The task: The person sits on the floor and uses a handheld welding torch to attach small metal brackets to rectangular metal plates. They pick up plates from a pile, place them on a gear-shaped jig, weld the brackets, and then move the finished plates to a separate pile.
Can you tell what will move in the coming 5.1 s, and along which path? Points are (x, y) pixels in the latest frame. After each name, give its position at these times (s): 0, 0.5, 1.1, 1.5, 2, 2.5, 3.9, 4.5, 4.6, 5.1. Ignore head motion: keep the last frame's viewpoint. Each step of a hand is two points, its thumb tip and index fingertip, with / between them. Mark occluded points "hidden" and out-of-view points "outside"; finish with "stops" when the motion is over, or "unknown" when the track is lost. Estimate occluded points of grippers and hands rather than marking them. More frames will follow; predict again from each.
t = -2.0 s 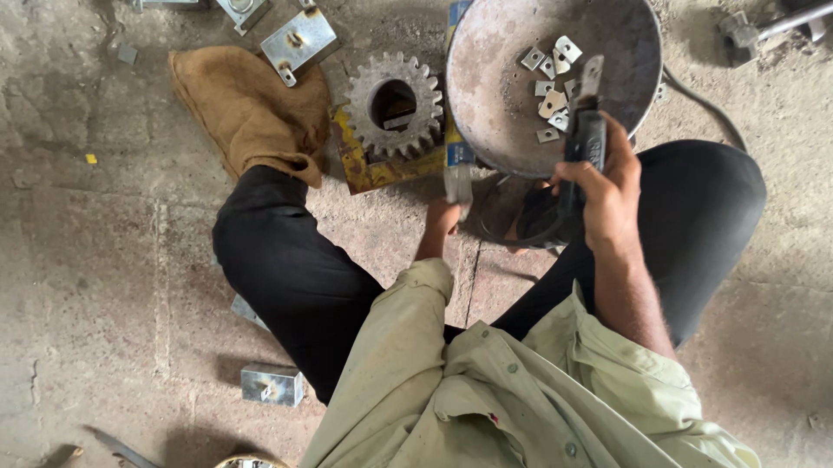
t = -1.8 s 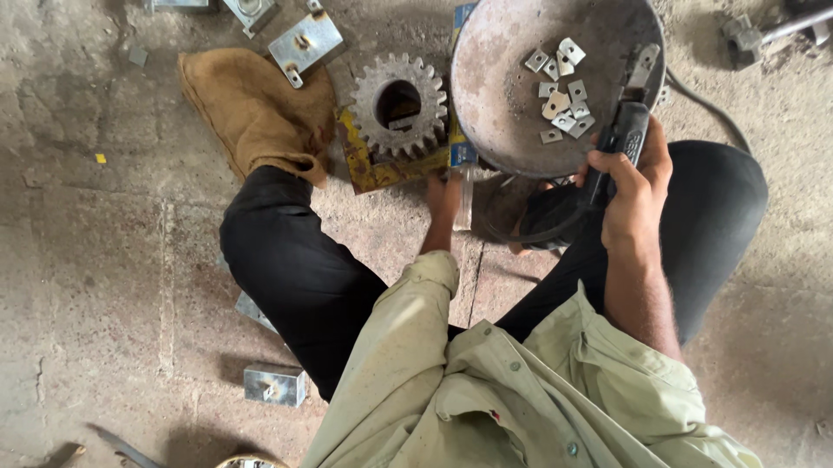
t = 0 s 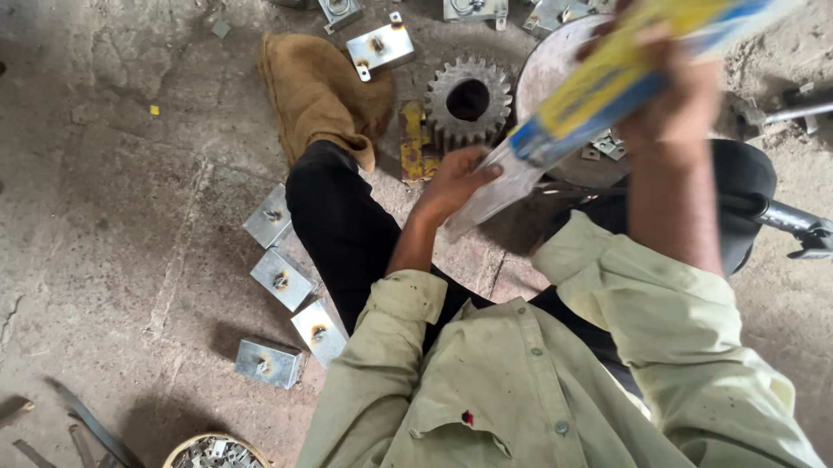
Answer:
blue and yellow electrode box: (625, 72) (612, 75) (601, 79) (538, 83) (633, 9) stops
clear plastic electrode sleeve: (492, 191) (474, 143) (440, 108) (421, 78) (447, 68) (432, 40) hidden hidden hidden (192, 414)
single welding rod: hidden hidden hidden hidden hidden hidden (465, 149) (475, 190) (474, 192) (486, 205)
left hand: (500, 169)/(502, 161) (435, 164)/(438, 160) (432, 147)/(431, 131) (421, 135)/(421, 124) (447, 121)/(441, 112) (478, 70)/(458, 48) (143, 235)/(135, 218) outside outside (11, 151)/(53, 152)

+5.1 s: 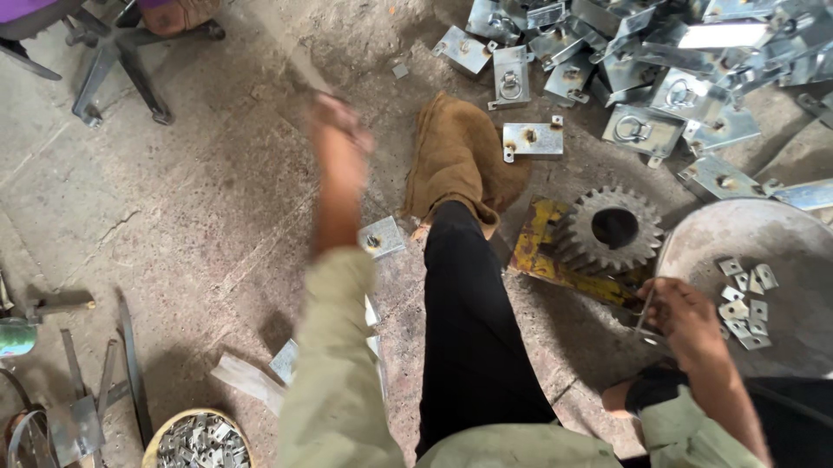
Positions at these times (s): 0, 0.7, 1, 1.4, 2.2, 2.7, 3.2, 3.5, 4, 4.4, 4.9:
black welding electrode holder: outside outside outside outside outside outside (782, 296) (781, 283) (775, 289) (761, 283) (743, 291)
single welding rod: (644, 312) outside outside outside (760, 252) (694, 217) (701, 213) (727, 283) (692, 213) (701, 218) (700, 219)
bunch of welding rods: (307, 70) (789, 274) (790, 298) stops
left hand: (320, 99)/(338, 111) (731, 306)/(735, 306) (727, 305)/(718, 279) (825, 302)/(829, 302) (757, 263)/(764, 264) (714, 228)/(707, 220) (722, 224)/(717, 216) (733, 270)/(732, 277) (700, 214)/(699, 208) (712, 220)/(708, 215) (718, 227)/(719, 222)
right hand: (664, 285)/(654, 288) outside outside outside outside outside (750, 305)/(728, 296) (752, 296)/(778, 292) (732, 305)/(731, 289) (729, 303)/(712, 284) (710, 310)/(700, 289)

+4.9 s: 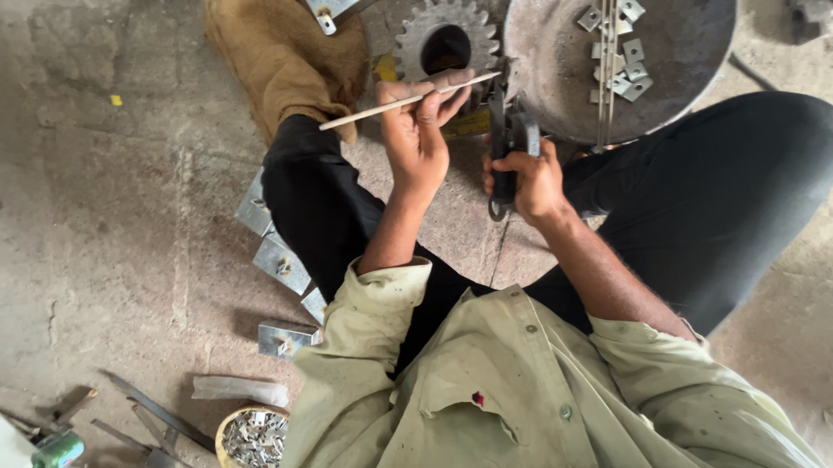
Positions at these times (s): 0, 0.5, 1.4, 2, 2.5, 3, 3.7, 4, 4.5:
black welding electrode holder: (505, 140) (546, 130) (507, 171) (506, 161) (507, 171) (522, 150) (515, 155) (518, 155) (522, 149)
single welding rod: (410, 100) hidden hidden hidden hidden (503, 116) (491, 119) (493, 120) hidden
left hand: (435, 95)/(429, 91) (451, 102)/(427, 75) (421, 85)/(409, 66) (428, 82)/(407, 59) (412, 90)/(416, 95) (411, 96)/(402, 85) (416, 98)/(421, 104) (416, 96)/(419, 117) (416, 85)/(405, 72)
right hand: (501, 165)/(489, 144) (542, 133)/(534, 128) (513, 204)/(523, 152) (508, 193)/(528, 142) (509, 185)/(522, 138) (512, 164)/(548, 121) (515, 179)/(542, 127) (518, 178)/(544, 127) (512, 165)/(542, 123)

